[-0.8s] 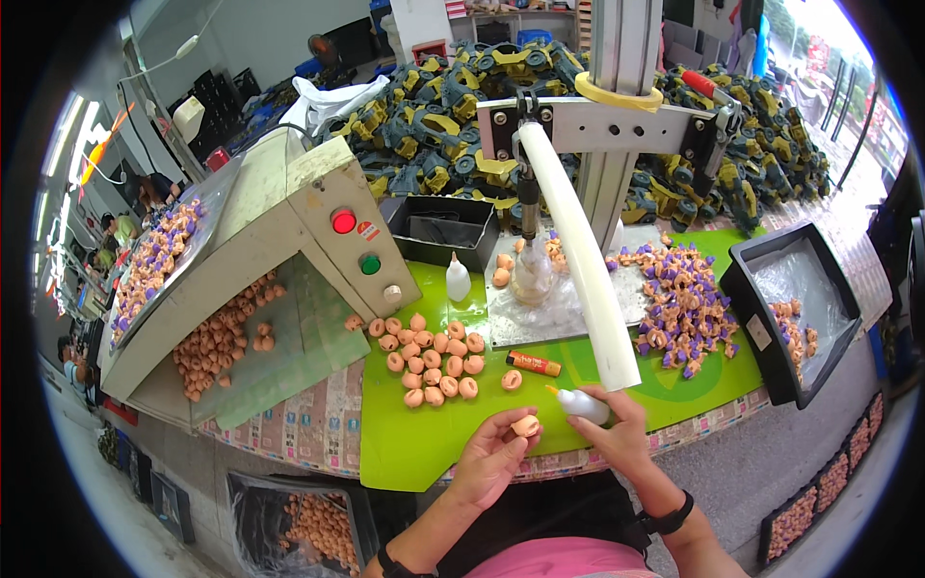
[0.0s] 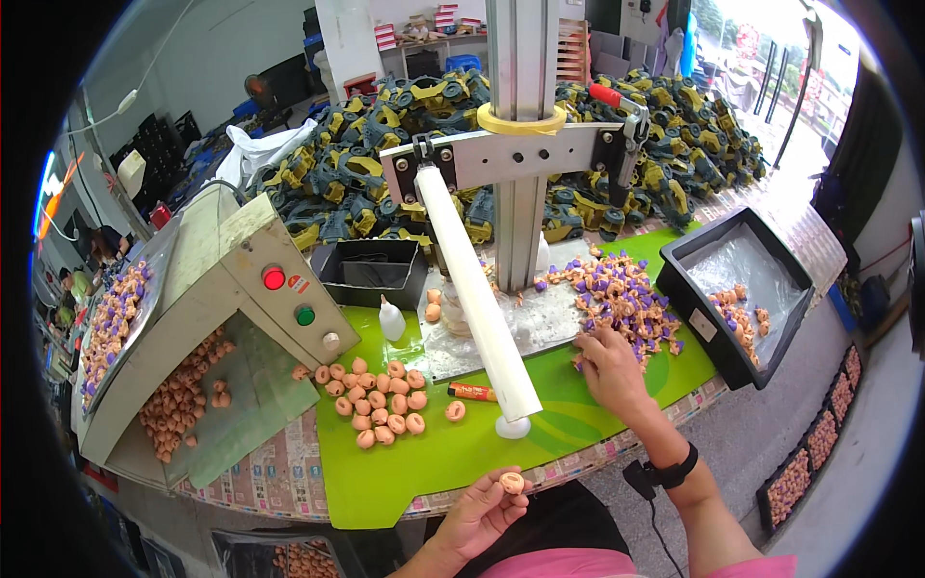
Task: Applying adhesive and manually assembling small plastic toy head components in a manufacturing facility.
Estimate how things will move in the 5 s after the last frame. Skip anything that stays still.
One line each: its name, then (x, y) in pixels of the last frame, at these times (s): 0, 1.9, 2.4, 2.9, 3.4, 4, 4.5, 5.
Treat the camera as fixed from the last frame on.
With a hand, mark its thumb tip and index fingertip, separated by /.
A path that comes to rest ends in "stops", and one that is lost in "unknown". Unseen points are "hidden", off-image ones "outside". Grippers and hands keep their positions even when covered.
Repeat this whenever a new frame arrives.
peach plastic toy head: (512, 483) (533, 500) (477, 468) (419, 437) (426, 353) (450, 319) (457, 313) hidden
small purple and peach toy part: hidden hidden (470, 454) (407, 424) (416, 341) (454, 311) (463, 306) hidden
long white press lever: (477, 289) (477, 289) (434, 88) (408, 103) (408, 103) (408, 103) (410, 99) (473, 262)
left hand: (491, 486)/(514, 471) (519, 495)/(537, 487) (466, 476)/(478, 454) (415, 445)/(418, 426) (423, 355)/(425, 347) (457, 320)/(450, 310) (463, 315)/(453, 308) (443, 369)/(433, 337)
right hand: (586, 356)/(581, 341) (568, 485)/(546, 491) (421, 226)/(389, 178) (486, 310)/(490, 294) (584, 309)/(588, 292) (686, 296)/(688, 281) (408, 164)/(424, 94) (479, 386)/(462, 340)

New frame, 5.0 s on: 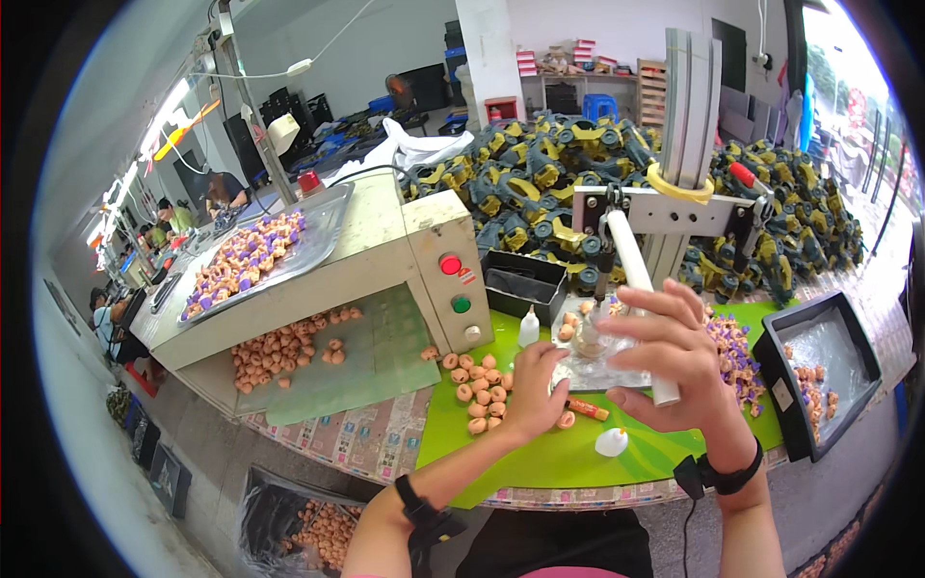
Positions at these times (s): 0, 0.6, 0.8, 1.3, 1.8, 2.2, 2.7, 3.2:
white glue bottle with yellow nozzle: (611, 442) (611, 442) (611, 442) (611, 442) (617, 448) (654, 473) (648, 479) (645, 477)
long white press lever: (640, 289) (635, 309) stops
pair of peach plastic toy heads: (429, 353) (438, 363) (440, 366) (488, 413) (551, 470) (583, 465) stops
left hand: (560, 382)/(560, 352) (445, 376)/(447, 358) (445, 374)/(442, 361) (438, 393)/(435, 391) (536, 457)/(548, 449) (569, 467)/(580, 449) (571, 474)/(579, 454) (572, 474)/(581, 456)
right hand: (621, 384)/(624, 343) (664, 456)/(673, 419) (653, 467)/(659, 434) (634, 469)/(641, 439) (602, 463)/(614, 437) (630, 492)/(654, 460) (621, 497)/(646, 472) (618, 496)/(644, 469)

